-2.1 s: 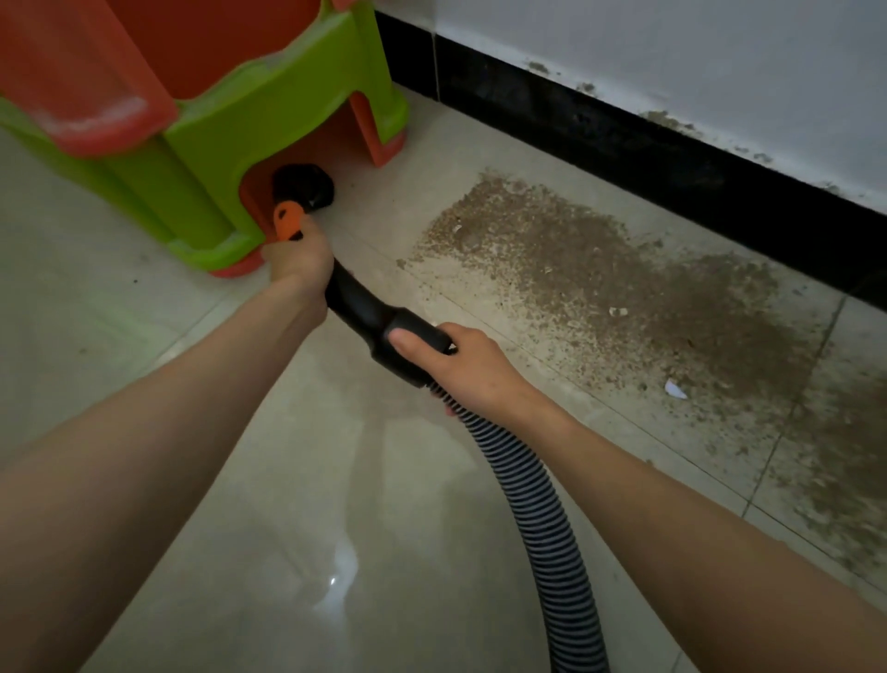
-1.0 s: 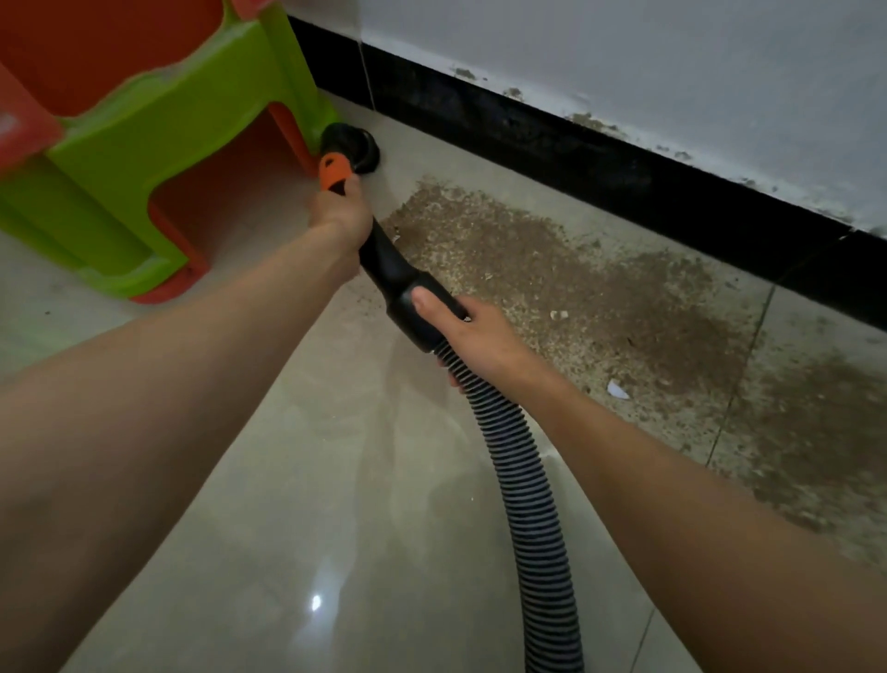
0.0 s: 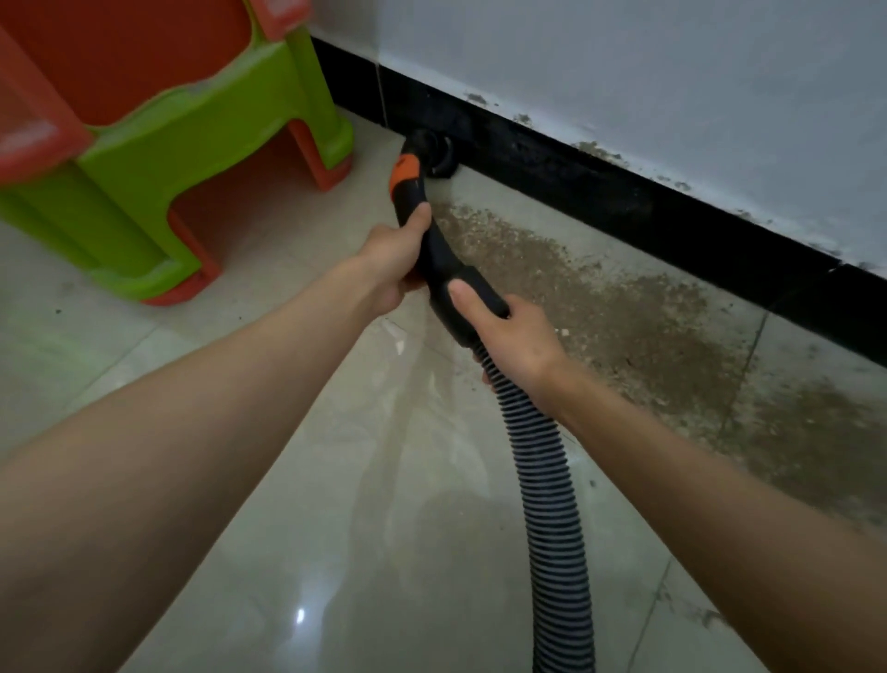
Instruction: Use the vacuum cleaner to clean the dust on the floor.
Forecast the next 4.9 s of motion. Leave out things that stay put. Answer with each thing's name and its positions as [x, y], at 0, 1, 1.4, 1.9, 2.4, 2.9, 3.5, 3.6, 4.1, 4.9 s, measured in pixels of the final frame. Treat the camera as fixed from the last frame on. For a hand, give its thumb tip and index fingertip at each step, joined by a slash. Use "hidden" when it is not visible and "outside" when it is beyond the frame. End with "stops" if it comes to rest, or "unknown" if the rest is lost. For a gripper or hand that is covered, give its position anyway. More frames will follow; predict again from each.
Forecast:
black vacuum hose with orange-trimmed handle and brush nozzle: [452, 282] [274, 544] [385, 503] [432, 422] [453, 353] [493, 372] [586, 401] [608, 409] [640, 440] [331, 399]
left hand: [429, 207]/[422, 235] [202, 386]/[198, 411] [314, 348]/[308, 377] [374, 301]/[371, 328] [426, 256]/[417, 284] [475, 265]/[466, 283] [576, 291]/[558, 320] [596, 298]/[574, 326] [638, 316]/[617, 345] [303, 292]/[318, 323]
right hand: [449, 279]/[464, 316] [242, 603]/[311, 583] [374, 553]/[419, 546] [432, 449]/[463, 473] [455, 358]/[476, 395] [496, 379]/[511, 421] [594, 417]/[602, 464] [621, 428]/[633, 457] [660, 468]/[666, 510] [300, 426]/[359, 455]

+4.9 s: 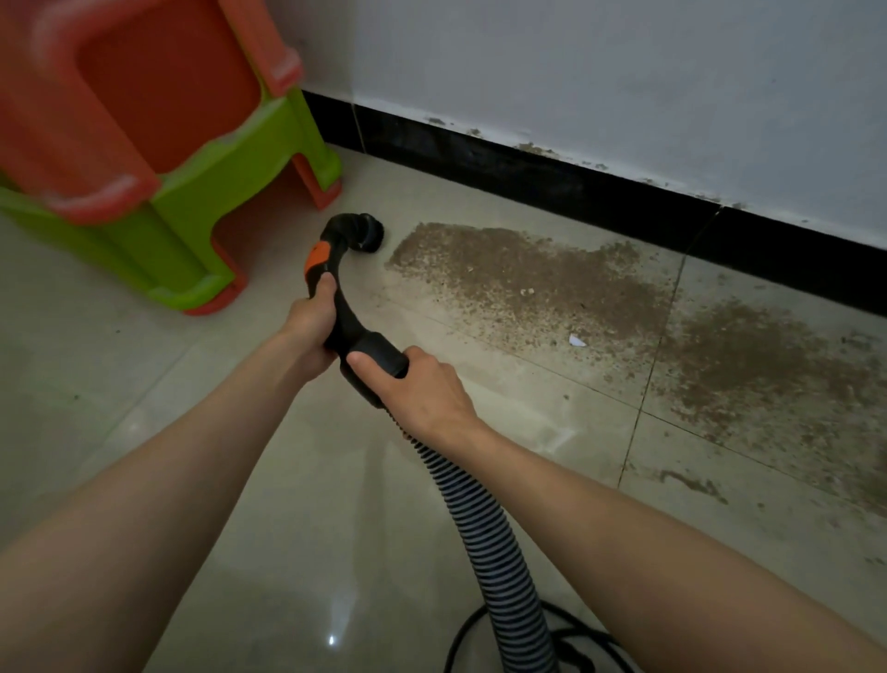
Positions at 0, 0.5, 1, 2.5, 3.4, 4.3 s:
black vacuum hose with orange-trimmed handle and brush nozzle: [360, 347] [429, 329] [509, 340] [639, 339] outside hidden
left hand: [328, 275]/[338, 302] [405, 258]/[408, 285] [492, 261]/[487, 285] [641, 269]/[647, 290] outside outside/[857, 513]
right hand: [348, 350]/[387, 378] [423, 330]/[452, 362] [510, 342]/[528, 377] [634, 345]/[613, 379] unknown

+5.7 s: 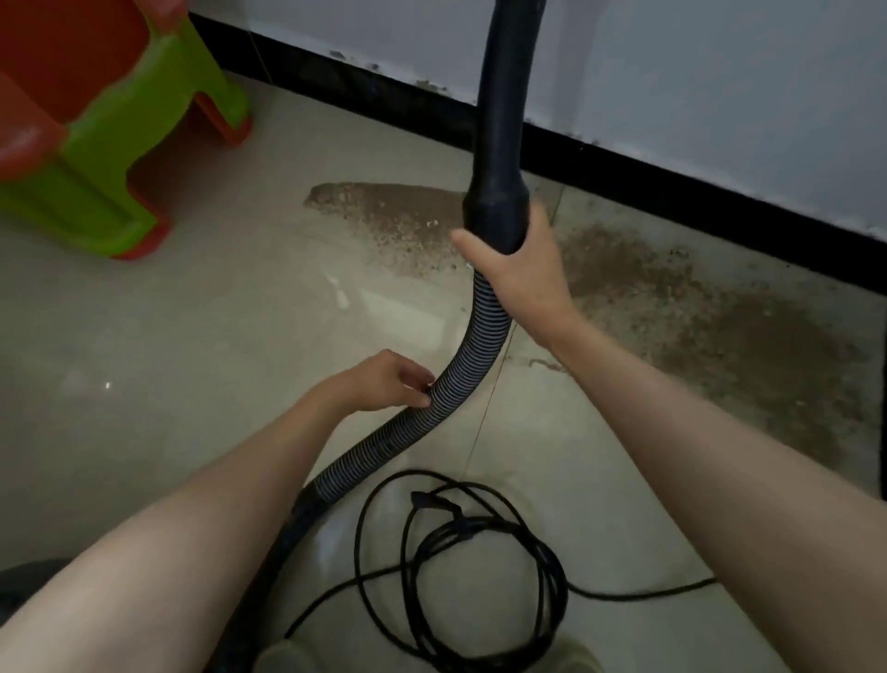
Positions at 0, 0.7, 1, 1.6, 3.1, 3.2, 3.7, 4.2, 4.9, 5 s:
black vacuum hose with orange-trimmed handle and brush nozzle: [496, 201] [356, 303] [309, 323] [299, 309] [372, 309] [379, 309] [431, 316] [484, 313] [517, 308] [520, 308]
left hand: [426, 401]/[432, 380] [299, 226]/[308, 245] [253, 259]/[268, 279] [265, 233]/[281, 258] [343, 236]/[339, 250] [351, 236]/[347, 250] [411, 233]/[403, 247] [477, 231]/[464, 242] [524, 233]/[514, 252] [531, 233]/[518, 251]
right hand: [450, 231]/[489, 201] [349, 337]/[374, 315] [314, 356]/[353, 334] [302, 340]/[328, 348] [370, 331]/[397, 332] [377, 332]/[403, 334] [429, 336]/[449, 346] [483, 334]/[495, 345] [510, 327]/[520, 336] [513, 327]/[523, 337]

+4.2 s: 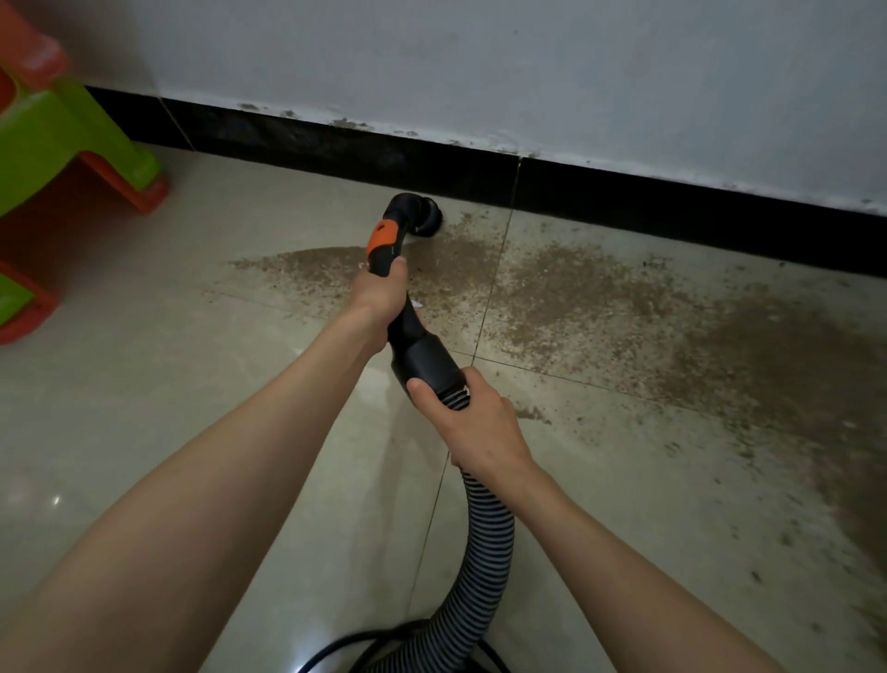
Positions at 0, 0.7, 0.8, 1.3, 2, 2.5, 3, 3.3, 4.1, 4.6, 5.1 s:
black vacuum hose with orange-trimmed handle and brush nozzle: [420, 355] [463, 346] [467, 346] [415, 334] [448, 362] [456, 332] [454, 339] [451, 351] [440, 419] [365, 394] [148, 410]
left hand: [402, 259]/[394, 276] [461, 255]/[456, 281] [468, 254]/[461, 280] [404, 235]/[393, 263] [436, 260]/[430, 286] [455, 237]/[444, 262] [457, 243]/[446, 266] [454, 250]/[440, 274] [440, 308]/[429, 326] [337, 280]/[342, 306] [74, 339]/[98, 359]
right hand: [408, 379]/[434, 395] [449, 368]/[470, 380] [454, 368]/[473, 381] [402, 358]/[430, 371] [439, 389]/[463, 413] [445, 351]/[463, 377] [442, 363]/[459, 388] [434, 378]/[455, 409] [419, 466]/[449, 487] [330, 449]/[386, 455] [110, 449]/[199, 440]

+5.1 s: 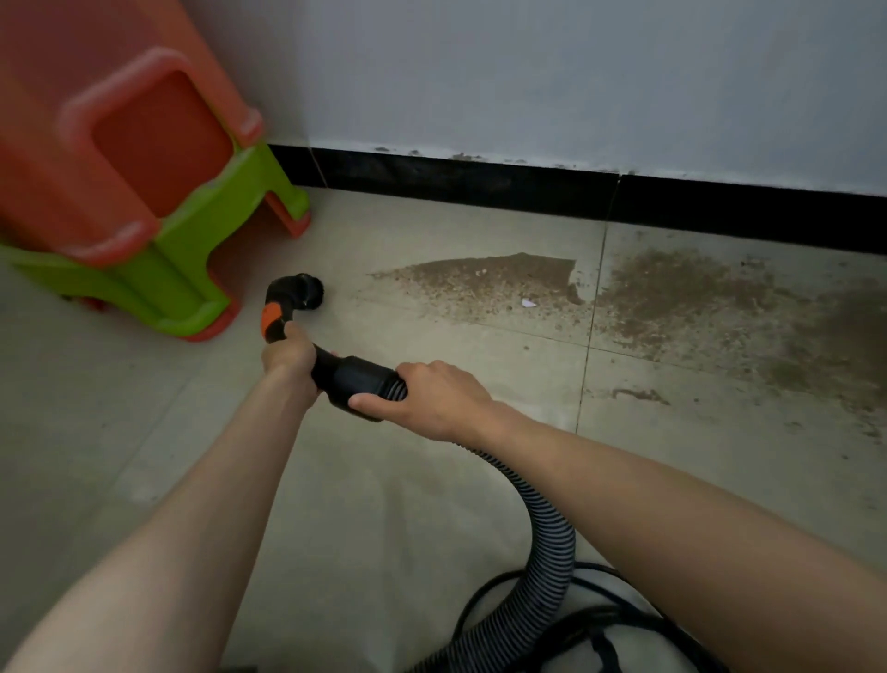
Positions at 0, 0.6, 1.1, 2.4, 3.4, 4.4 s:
black vacuum hose with orange-trimmed handle and brush nozzle: [352, 379] [401, 389] [400, 367] [509, 355] [564, 355] [588, 363]
left hand: [295, 326]/[300, 345] [347, 327]/[354, 347] [356, 307]/[356, 327] [478, 284]/[473, 305] [562, 275]/[553, 296] [583, 275]/[566, 297]
right hand: [353, 397]/[400, 398] [402, 408]/[451, 412] [402, 383]/[446, 391] [514, 373]/[551, 396] [567, 371]/[583, 400] [594, 374]/[605, 404]

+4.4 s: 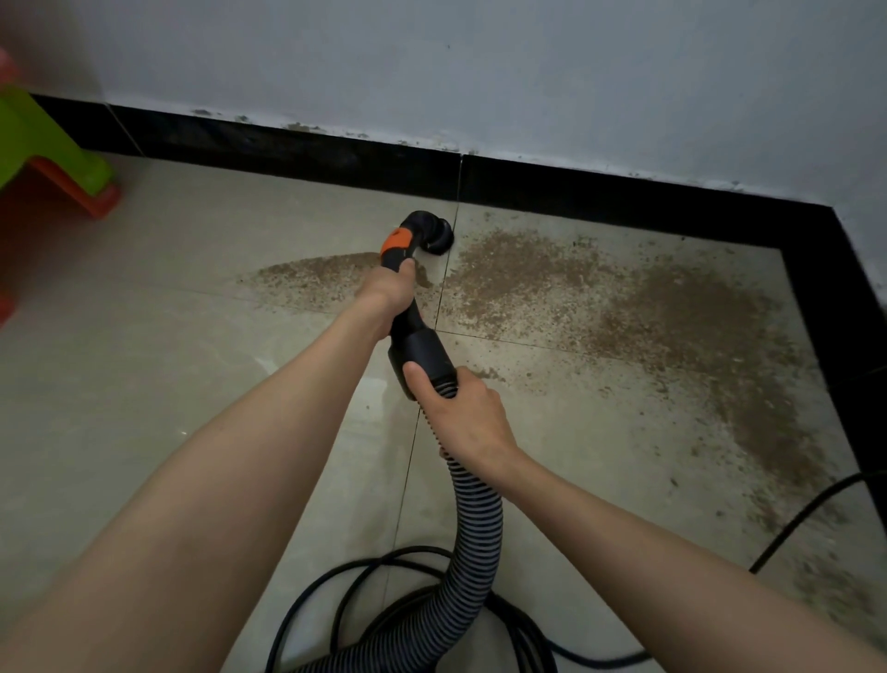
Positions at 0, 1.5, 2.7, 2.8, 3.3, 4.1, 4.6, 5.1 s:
black vacuum hose with orange-trimmed handle and brush nozzle: [416, 348] [260, 385] [343, 384] [346, 390] [367, 396] [349, 391] [383, 398] [406, 419]
left hand: [411, 258]/[402, 281] [208, 310]/[230, 335] [306, 299]/[322, 325] [315, 301]/[329, 327] [332, 280]/[350, 311] [323, 269]/[343, 309] [366, 279]/[379, 310] [395, 291]/[408, 331]
right hand: [405, 362]/[429, 389] [233, 407]/[304, 404] [327, 375]/[356, 419] [317, 365]/[347, 412] [341, 359]/[357, 391] [324, 350]/[347, 381] [361, 358]/[379, 390] [387, 379]/[404, 411]

